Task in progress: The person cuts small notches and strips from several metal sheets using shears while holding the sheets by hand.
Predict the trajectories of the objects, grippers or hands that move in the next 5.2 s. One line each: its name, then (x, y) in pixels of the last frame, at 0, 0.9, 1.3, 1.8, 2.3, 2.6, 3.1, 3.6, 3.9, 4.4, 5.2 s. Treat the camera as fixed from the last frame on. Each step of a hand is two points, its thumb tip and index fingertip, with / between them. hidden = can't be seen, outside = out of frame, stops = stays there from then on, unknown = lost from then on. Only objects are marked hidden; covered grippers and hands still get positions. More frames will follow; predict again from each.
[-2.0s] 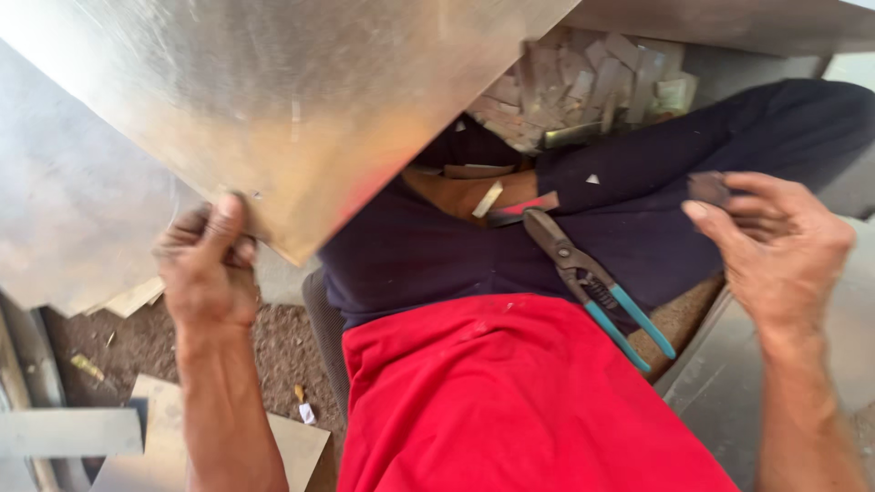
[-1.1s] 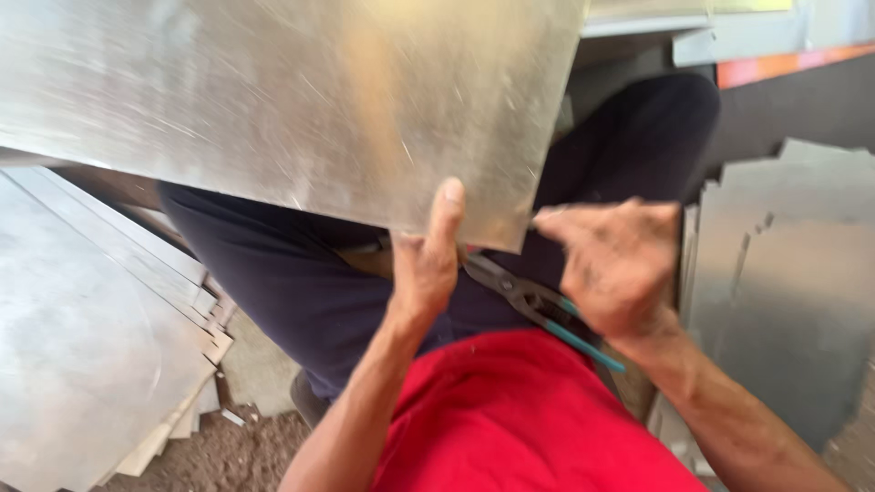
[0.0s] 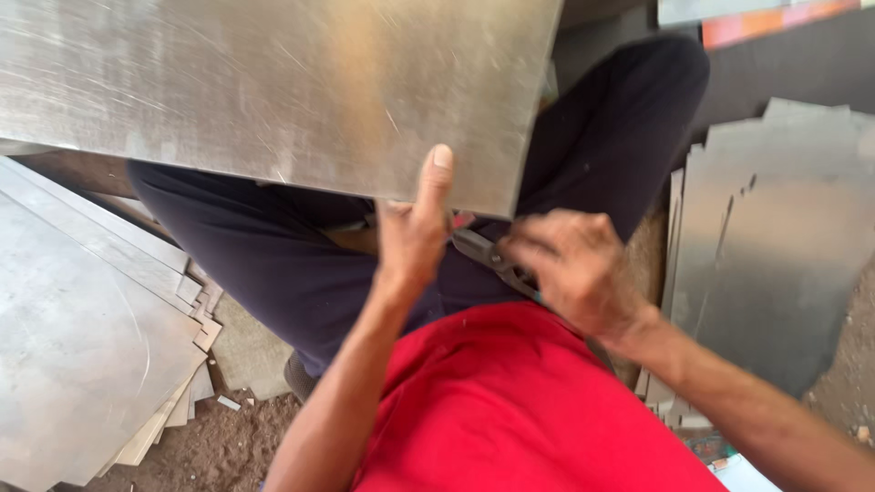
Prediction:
metal sheet with notched corners: (287, 89) (440, 42) (467, 39) (438, 57) (327, 110) (293, 129) (218, 151) (209, 177) (216, 169) (238, 167) (206, 151)
teal-handled metal shears: (499, 262) (638, 205) (633, 183) (613, 179) (528, 272) (519, 269) (372, 284) (329, 293) (322, 301) (315, 280) (476, 272)
left hand: (443, 163)/(445, 160) (590, 110)/(586, 107) (593, 110)/(596, 120) (583, 111)/(584, 114) (445, 240)/(439, 201) (372, 265)/(365, 215) (260, 277)/(265, 268) (251, 287)/(264, 282) (270, 288)/(277, 287) (309, 288)/(313, 286) (272, 281)/(222, 258)
right hand: (533, 263)/(516, 249) (617, 314)/(582, 275) (609, 290)/(578, 255) (593, 282)/(575, 274) (575, 294)/(564, 288) (561, 284)/(554, 279) (475, 310)/(438, 280) (442, 310)/(412, 281) (433, 305)/(417, 294) (434, 292)/(428, 280) (521, 269)/(508, 268)

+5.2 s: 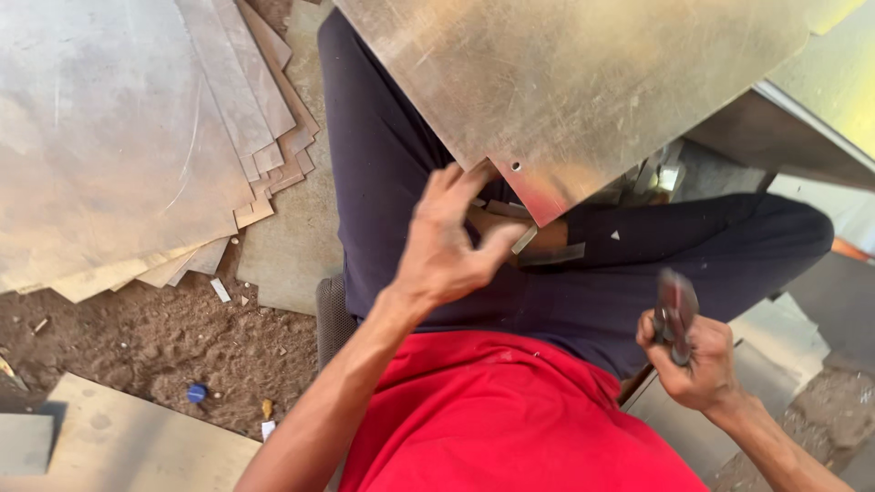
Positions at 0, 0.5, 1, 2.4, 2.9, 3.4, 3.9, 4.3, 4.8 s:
metal sheet with notched corners: (574, 75) (582, 75) (590, 72) (502, 75) (706, 122) (703, 145) (671, 143) (594, 129) (582, 135)
teal-handled metal shears: (674, 317) (670, 277) (681, 300) (594, 238) (750, 321) (726, 309) (740, 292) (689, 293) (652, 271)
left hand: (500, 211)/(485, 164) (552, 243)/(524, 182) (567, 240)/(548, 224) (448, 167)/(447, 164) (769, 245)/(761, 251) (752, 252)/(742, 250) (730, 255)/(726, 251) (619, 237)/(613, 237) (584, 224)/(582, 201)
right hand: (654, 337)/(646, 330) (672, 296)/(661, 290) (667, 296)/(664, 288) (628, 296)/(592, 292) (664, 378)/(640, 326) (671, 366)/(651, 327) (667, 345)/(649, 328) (670, 363)/(657, 357) (647, 323)/(637, 313)

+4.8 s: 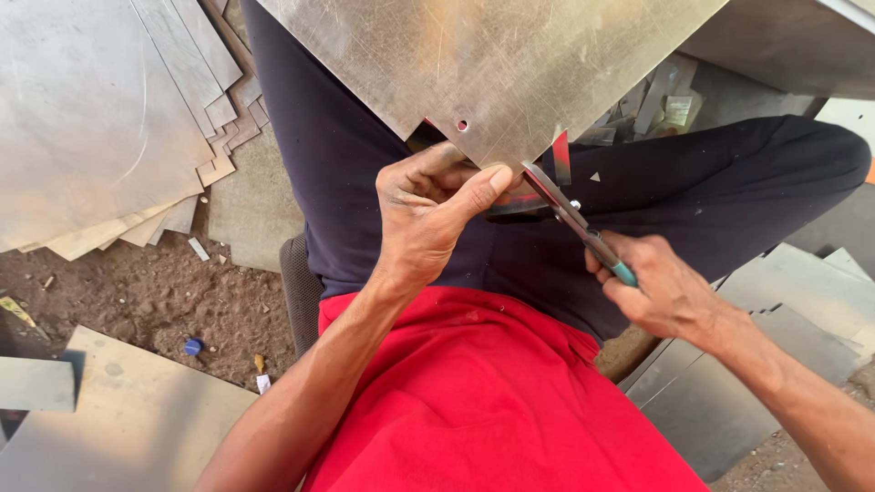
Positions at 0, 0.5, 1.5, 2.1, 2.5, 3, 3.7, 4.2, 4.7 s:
metal sheet with notched corners: (485, 61) (453, 0) outside outside hidden hidden hidden hidden hidden
teal-handled metal shears: (577, 225) (567, 250) (627, 343) stops
small dark metal template: hidden hidden hidden (526, 163) (526, 163) (526, 163) (526, 163) (526, 163) (547, 190)
left hand: (499, 174)/(500, 146) (563, 142)/(546, 128) outside/(417, 21) outside outside outside (638, 157)/(626, 154) (802, 251)/outside (742, 130)/(809, 110)
right hand: (610, 278)/(601, 266) (604, 334)/(608, 334) outside/(865, 38) outside unknown

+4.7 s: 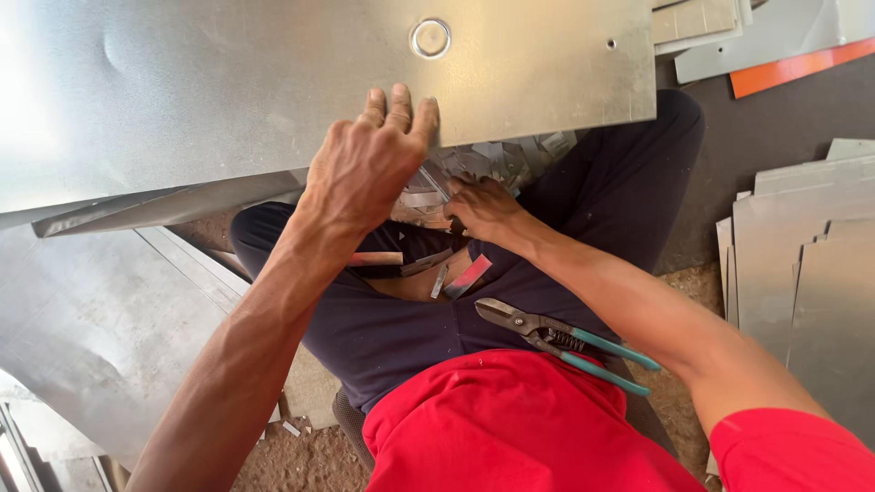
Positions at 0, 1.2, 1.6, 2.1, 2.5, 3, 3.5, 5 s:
teal-handled metal shears: (554, 336) (554, 336) (554, 336) (554, 336) (554, 336) (588, 332) (608, 359) (589, 255)
small dark metal template: (457, 223) (667, 188) (742, 197) (661, 195) (639, 211) (617, 228) stops
metal sheet with round dimple: (314, 82) (459, 73) (455, 84) (453, 92) (443, 103) (426, 111) (330, 199) (361, 151)
left hand: (401, 125)/(432, 84) (523, 166)/(603, 128) (525, 161)/(606, 124) (529, 167)/(607, 124) (528, 183)/(604, 131) (582, 251)/(589, 229) (332, 266)/(331, 268) (476, 203)/(484, 197)
right hand: (468, 218)/(453, 214) (673, 173)/(684, 160) (742, 183)/(742, 167) (635, 181)/(647, 187) (616, 200)/(622, 201) (603, 318)/(621, 278) (610, 379)/(600, 363) (596, 342)/(576, 291)

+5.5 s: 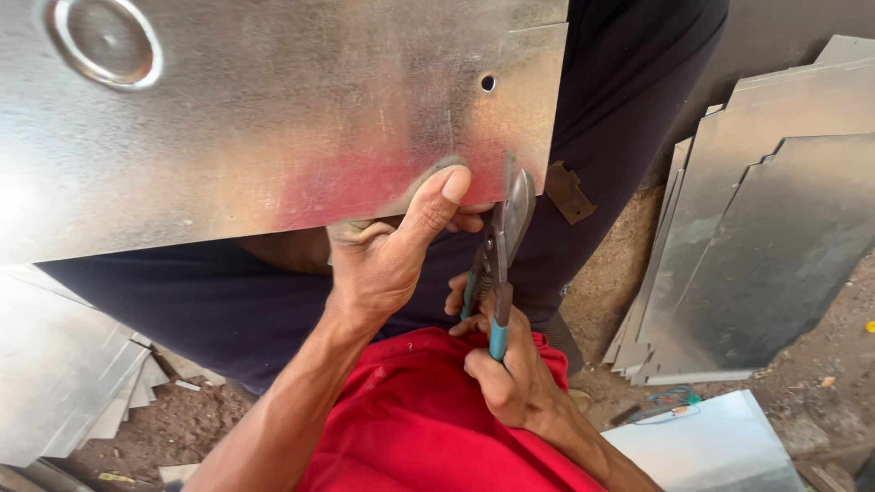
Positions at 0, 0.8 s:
teal-handled metal shears: (499, 262) (503, 240)
metal sheet with round dimple: (273, 116) (249, 81)
right hand: (476, 363)/(454, 288) (464, 314)/(453, 294)

